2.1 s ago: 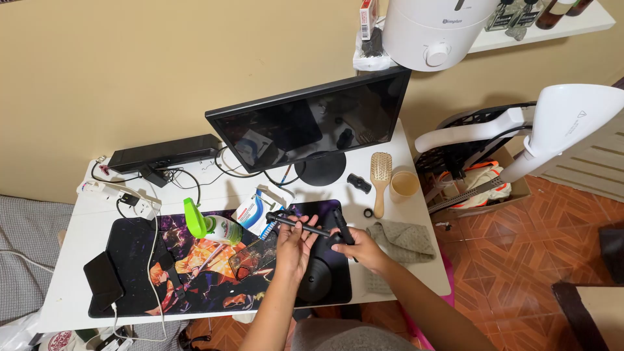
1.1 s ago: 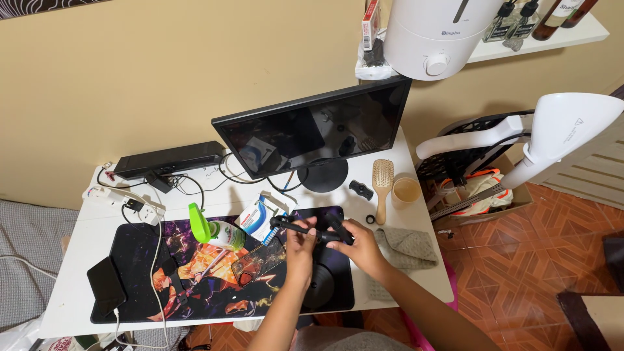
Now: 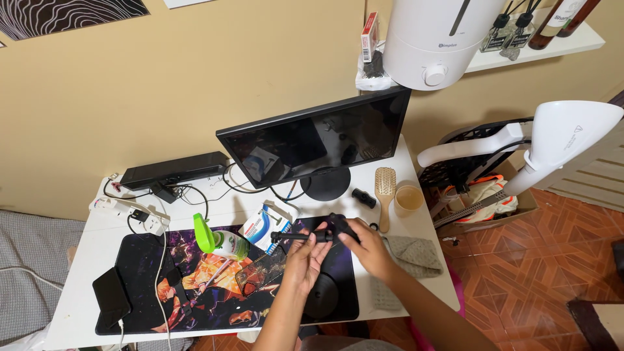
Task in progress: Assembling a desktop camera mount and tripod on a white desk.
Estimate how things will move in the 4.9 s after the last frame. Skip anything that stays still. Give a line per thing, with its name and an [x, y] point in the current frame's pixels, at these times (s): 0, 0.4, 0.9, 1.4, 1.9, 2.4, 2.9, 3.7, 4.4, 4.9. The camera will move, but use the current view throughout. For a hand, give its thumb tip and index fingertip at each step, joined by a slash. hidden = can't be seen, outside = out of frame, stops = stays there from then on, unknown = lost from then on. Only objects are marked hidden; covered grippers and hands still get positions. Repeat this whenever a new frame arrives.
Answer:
black rod with curved ball-head arm: [294, 236] [289, 232] [280, 229] [279, 230] [286, 232] [308, 242] [303, 243] [295, 245] [294, 245] [289, 249]
straight black tube: [347, 230] [351, 241] [349, 237] [347, 237] [341, 239] [349, 228] [337, 241] [352, 231] [352, 237] [347, 239]
black locking collar: [323, 236] [316, 231] [310, 232] [310, 233] [316, 231] [333, 229] [324, 241] [327, 238] [328, 241] [327, 244]
left hand: [311, 237]/[308, 232] [305, 232]/[300, 229] [307, 233]/[298, 230] [307, 235]/[297, 230] [300, 230]/[306, 224] [300, 255]/[313, 251] [326, 245]/[316, 240] [318, 243]/[314, 234] [317, 246]/[312, 240] [321, 246]/[314, 242]
right hand: [342, 236]/[339, 223] [349, 248]/[343, 229] [347, 245]/[339, 227] [344, 246]/[336, 227] [330, 247]/[331, 227] [344, 234]/[342, 219] [332, 253]/[322, 239] [352, 241]/[346, 225] [351, 245]/[347, 232] [349, 247]/[343, 236]

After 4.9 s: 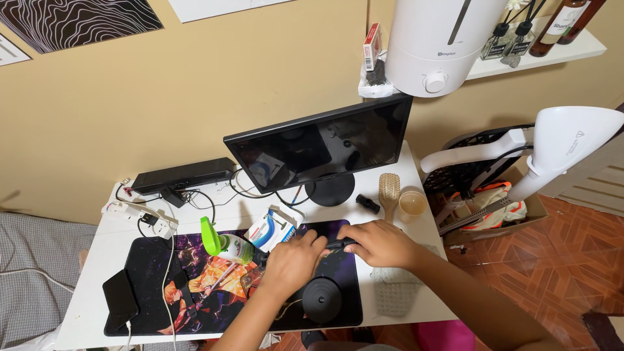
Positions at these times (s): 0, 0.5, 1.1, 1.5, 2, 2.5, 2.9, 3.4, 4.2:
straight black tube: [349, 242] [350, 233] [353, 232] [347, 233] [356, 238] [369, 228] [358, 239] [359, 243] [357, 246]
left hand: [323, 248]/[317, 243] [329, 240]/[320, 241] [329, 240]/[321, 236] [326, 241]/[318, 236] [331, 249]/[324, 243] [337, 241]/[327, 236] [326, 242]/[321, 239] [331, 248]/[324, 244] [334, 260]/[323, 257]
right hand: [351, 249]/[345, 238] [347, 239]/[343, 232] [357, 240]/[349, 222] [353, 238]/[347, 220] [355, 246]/[350, 234] [349, 240]/[342, 228] [360, 246]/[351, 236] [361, 251]/[356, 240] [351, 260]/[352, 247]

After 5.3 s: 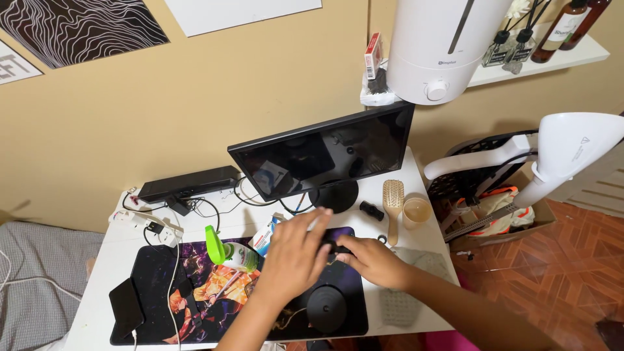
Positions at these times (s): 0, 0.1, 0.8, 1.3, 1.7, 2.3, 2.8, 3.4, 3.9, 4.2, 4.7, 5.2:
black rod with curved ball-head arm: [297, 229] [296, 226] [282, 223] [278, 239] [287, 242] [334, 184] [325, 186] [348, 184] [376, 186] stops
straight black tube: [345, 250] [344, 244] [329, 259] [333, 275] [340, 286] [333, 256] [313, 250] [325, 248] [343, 249] [341, 246] [344, 247] [344, 251]
black locking collar: [330, 246] [325, 237] [310, 243] [312, 264] [311, 263] [334, 220] [319, 218] [337, 216] [357, 220] stops
left hand: [329, 246]/[326, 209] [304, 240]/[290, 219] [260, 218]/[274, 209] [260, 217]/[282, 219] [272, 217]/[297, 213] [320, 248]/[339, 245] [319, 247]/[322, 247] [328, 245]/[333, 247] [346, 245]/[352, 257] [343, 244]/[349, 257] [339, 244]/[350, 262] [337, 244]/[349, 263]
right hand: [340, 259]/[340, 246] [338, 251]/[336, 246] [314, 273]/[310, 250] [326, 280]/[327, 282] [333, 263]/[319, 285] [342, 221]/[327, 214] [327, 228]/[315, 219] [332, 233]/[334, 207] [366, 225]/[352, 214] [360, 224]/[349, 202] [349, 240]/[345, 198] [358, 232]/[352, 195]

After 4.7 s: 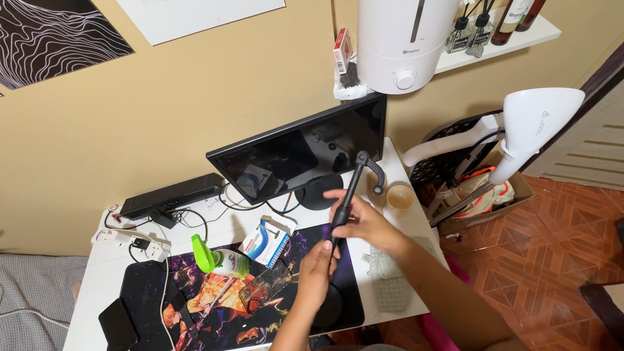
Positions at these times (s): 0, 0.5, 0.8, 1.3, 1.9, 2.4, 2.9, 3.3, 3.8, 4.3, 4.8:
black rod with curved ball-head arm: [354, 181] [353, 181] [353, 183] [356, 187] [369, 190] [369, 185] [454, 157] [336, 213] [357, 213] [363, 223] [351, 223]
straight black tube: [331, 246] [331, 250] [331, 249] [334, 250] [342, 262] [345, 268] [359, 305] [306, 241] [320, 265] [320, 275] [320, 266]
black locking collar: [341, 215] [342, 216] [341, 215] [344, 220] [352, 233] [353, 236] hidden hidden hidden hidden [328, 241]
left hand: [326, 242]/[338, 259] [323, 243]/[337, 260] [324, 243]/[337, 260] [327, 248]/[340, 266] [344, 253]/[344, 259] [338, 251]/[351, 272] [353, 306]/[345, 315] [317, 244]/[320, 252] [311, 258]/[325, 264] [312, 263]/[324, 262] [321, 259]/[324, 251]
right hand: [334, 237]/[327, 196] [342, 229]/[333, 193] [337, 232]/[333, 196] [349, 208]/[336, 195] [380, 172]/[366, 194] [382, 167]/[369, 190] [463, 132]/[446, 147] [332, 201]/[331, 211] [359, 224]/[360, 218] [369, 234]/[372, 220] [338, 230]/[331, 220]

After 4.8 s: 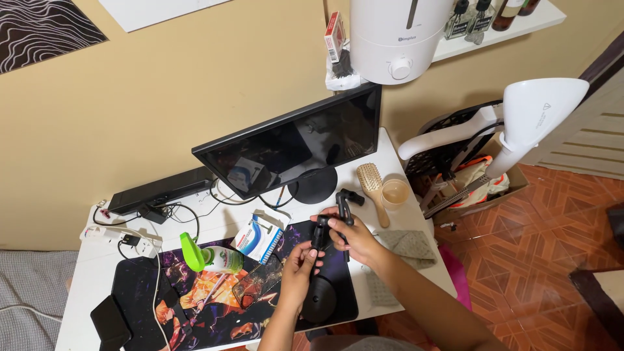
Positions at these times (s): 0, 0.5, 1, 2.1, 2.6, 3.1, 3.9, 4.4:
black rod with curved ball-head arm: [344, 216] [338, 218] [373, 188] [362, 187] [365, 183] [351, 188] [341, 179] [339, 178]
straight black tube: [313, 259] [310, 255] [304, 253] [317, 258] [316, 253] [316, 253] [304, 243] [308, 241]
black locking collar: [321, 234] [318, 230] [314, 230] [328, 238] [325, 236] [323, 239] [320, 216] [321, 213]
left hand: [314, 252]/[317, 244] [310, 243]/[312, 236] [316, 244]/[314, 231] [329, 251]/[323, 241] [328, 248]/[323, 246] [328, 246]/[318, 243] [312, 233]/[319, 236] [309, 232]/[324, 236]
right hand: [331, 223]/[324, 213] [325, 236]/[318, 221] [367, 177]/[368, 189] [367, 164]/[363, 189] [372, 167]/[363, 191] [347, 177]/[345, 202] [338, 208]/[317, 197] [332, 208]/[318, 193]

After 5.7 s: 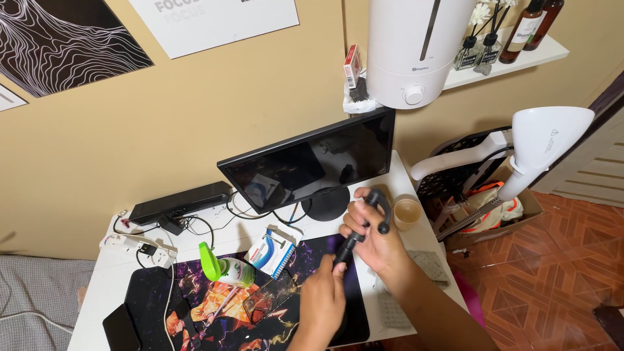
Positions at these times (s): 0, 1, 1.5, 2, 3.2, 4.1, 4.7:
black rod with curved ball-head arm: [367, 216] [407, 200] [349, 224] [360, 215] [302, 229] [292, 232] [304, 233]
straight black tube: [337, 265] [327, 298] [320, 250] [305, 261] [289, 241] [276, 246] [296, 249]
black locking collar: [347, 248] [331, 278] [328, 230] [304, 239] hidden [306, 254] [325, 230]
left hand: [342, 265]/[338, 264] [338, 301]/[331, 305] [344, 252]/[330, 251] [309, 251]/[318, 250] [290, 222]/[293, 229] [272, 234]/[285, 239] [287, 235]/[300, 239]
right hand: [359, 205]/[360, 198] [410, 180]/[418, 168] [351, 209]/[342, 217] [365, 196]/[355, 193] [333, 254]/[330, 256] [304, 261]/[294, 242] [327, 242]/[325, 223]

